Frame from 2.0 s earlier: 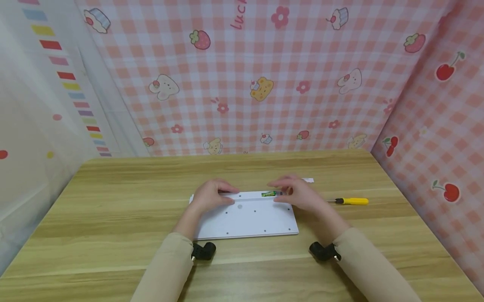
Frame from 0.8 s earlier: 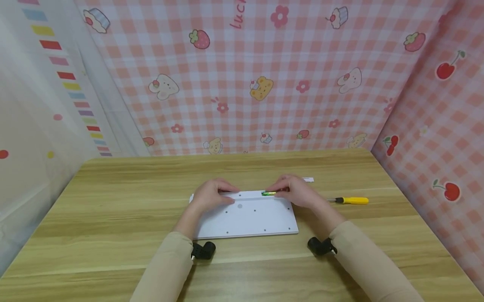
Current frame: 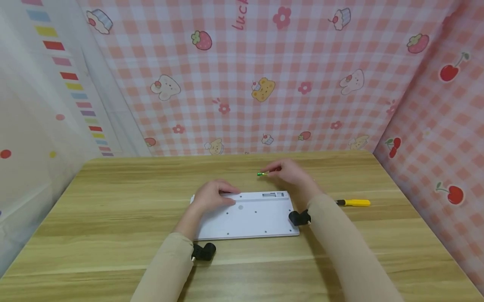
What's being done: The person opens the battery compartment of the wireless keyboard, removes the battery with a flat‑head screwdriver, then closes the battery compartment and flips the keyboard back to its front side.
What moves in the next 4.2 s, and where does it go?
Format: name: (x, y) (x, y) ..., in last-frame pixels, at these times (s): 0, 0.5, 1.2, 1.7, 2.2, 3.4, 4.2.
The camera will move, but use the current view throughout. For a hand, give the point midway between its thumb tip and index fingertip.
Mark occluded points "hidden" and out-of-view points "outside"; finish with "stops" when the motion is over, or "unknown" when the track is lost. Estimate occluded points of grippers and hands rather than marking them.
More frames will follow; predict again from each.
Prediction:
small white battery cover: (308, 181) (308, 181) (308, 181) (308, 181) (308, 181) (304, 182) (279, 189)
right hand: (263, 172) (262, 176) (263, 176) (282, 170) (298, 177) (301, 179) (278, 184)

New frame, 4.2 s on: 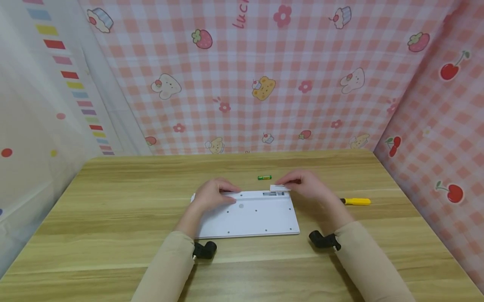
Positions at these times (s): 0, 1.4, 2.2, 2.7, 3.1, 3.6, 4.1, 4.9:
left hand: (237, 194) (237, 194) (237, 194) (237, 194) (245, 194) (274, 207) (291, 214) (297, 203)
right hand: (278, 183) (271, 189) (270, 192) (271, 193) (274, 192) (289, 192) (304, 191) (310, 184)

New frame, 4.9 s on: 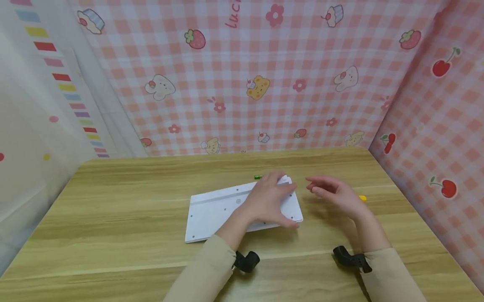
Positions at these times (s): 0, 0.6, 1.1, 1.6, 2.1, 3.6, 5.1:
white wireless keyboard: (242, 210) (255, 190) (256, 174) (260, 170) (261, 173) (248, 199) (241, 212)
left hand: (293, 201) (291, 164) (268, 144) (252, 135) (239, 141) (201, 197) (197, 213)
right hand: (306, 182) (293, 179) (278, 183) (274, 186) (280, 186) (291, 188) (285, 197)

